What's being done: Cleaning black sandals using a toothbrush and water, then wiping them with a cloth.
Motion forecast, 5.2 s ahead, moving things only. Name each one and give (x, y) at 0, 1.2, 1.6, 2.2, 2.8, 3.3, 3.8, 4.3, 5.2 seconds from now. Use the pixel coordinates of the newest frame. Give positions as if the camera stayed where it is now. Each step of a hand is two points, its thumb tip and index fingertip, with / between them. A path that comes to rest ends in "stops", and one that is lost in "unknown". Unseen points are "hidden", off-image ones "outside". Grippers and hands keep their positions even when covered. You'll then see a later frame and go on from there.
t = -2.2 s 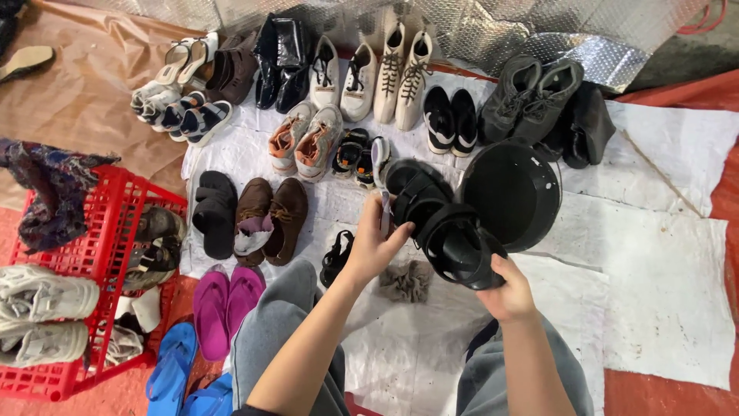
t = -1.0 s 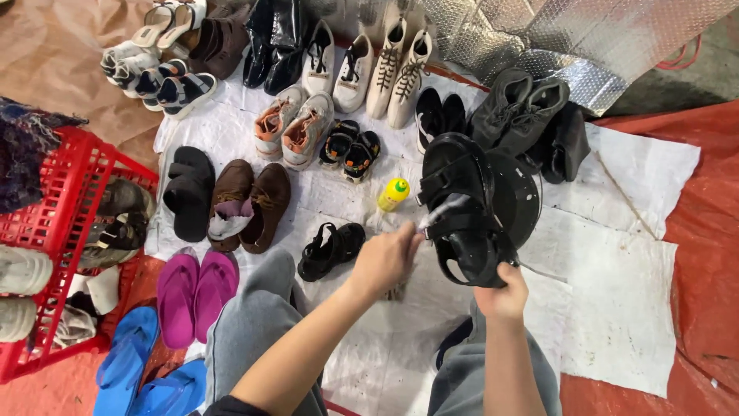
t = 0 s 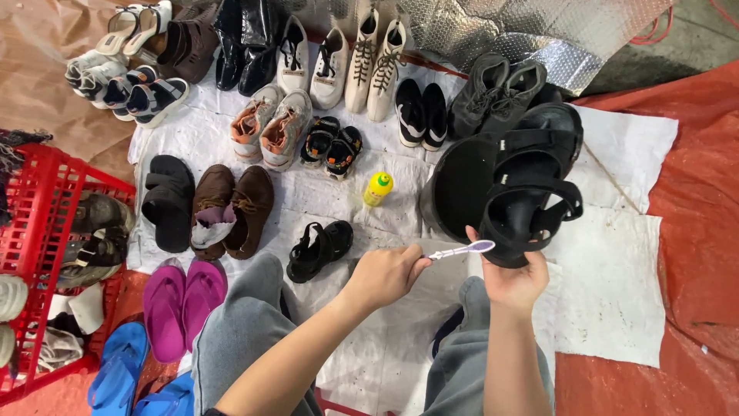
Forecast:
black strappy sandal: (531, 185) (496, 187) (515, 189) (508, 190) (532, 205) (551, 258) (553, 272) (562, 269) (462, 254)
white and purple toothbrush: (453, 252) (446, 244) (457, 256) (452, 263) (435, 253) (403, 251) (421, 216) stops
left hand: (428, 258)/(411, 263) (428, 262)/(415, 265) (436, 270)/(418, 274) (435, 276)/(420, 279) (412, 263)/(396, 263) (381, 263)/(386, 256) (413, 218)/(406, 220) (395, 226)/(401, 219) (399, 230)/(391, 234)
right hand: (532, 246)/(534, 215) (478, 253)/(509, 219) (493, 254)/(520, 224) (501, 250)/(524, 220) (541, 264)/(551, 229) (578, 272)/(569, 276) (581, 300)/(569, 293) (586, 289)/(574, 290) (464, 276)/(480, 251)

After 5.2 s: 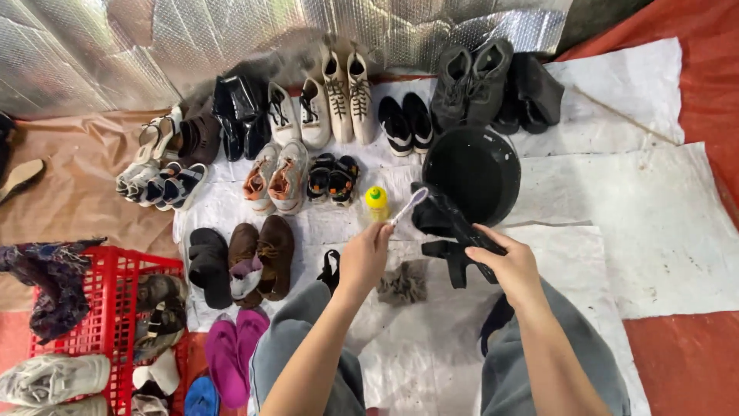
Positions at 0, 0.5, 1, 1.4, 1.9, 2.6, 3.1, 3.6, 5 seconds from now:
black strappy sandal: (457, 235) (441, 231) (433, 230) stops
white and purple toothbrush: (404, 210) (417, 230) (377, 206) (404, 221) (369, 209) (393, 219) (423, 240) (343, 196) (404, 226)
left hand: (390, 227)/(389, 234) (400, 244)/(394, 246) (365, 222)/(365, 236) (390, 235)/(384, 241) (362, 218)/(366, 222) (378, 237)/(379, 239) (405, 249)/(394, 254) (336, 216)/(349, 226) (387, 246)/(382, 249)
right hand: (463, 253)/(476, 228) (446, 249)/(458, 226) (445, 252)/(455, 227) (441, 255)/(451, 230) (441, 251)/(450, 225) (440, 252)/(452, 231) (443, 251)/(456, 228) (448, 255)/(455, 226) (441, 257)/(449, 227)

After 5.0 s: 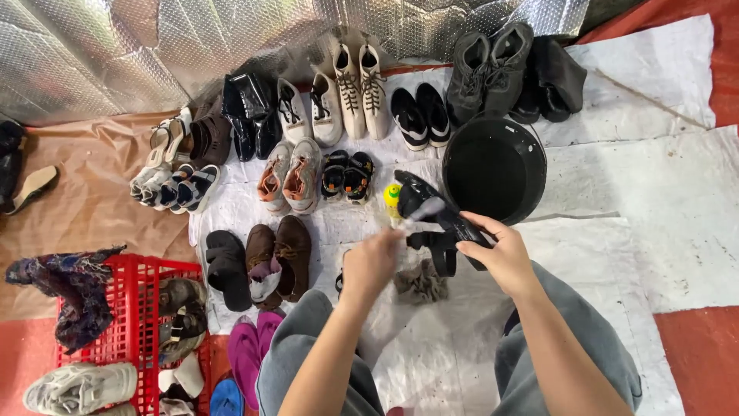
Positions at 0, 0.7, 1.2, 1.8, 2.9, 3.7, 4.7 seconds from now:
black strappy sandal: (442, 220) (442, 221) (446, 222) (608, 198) (593, 202) (554, 185) (443, 202)
white and purple toothbrush: (415, 217) (426, 231) (425, 226) (420, 233) (446, 201) (421, 240) (427, 221)
left hand: (397, 238)/(393, 242) (406, 247)/(397, 251) (408, 240)/(394, 248) (400, 254)/(405, 240) (433, 209)/(431, 211) (415, 249)/(416, 250) (413, 246)/(403, 251)
right hand: (455, 248)/(462, 216) (460, 249)/(466, 217) (464, 251)/(470, 220) (641, 228)/(615, 204) (632, 224)/(630, 219) (560, 237)/(586, 196) (471, 249)/(474, 204)

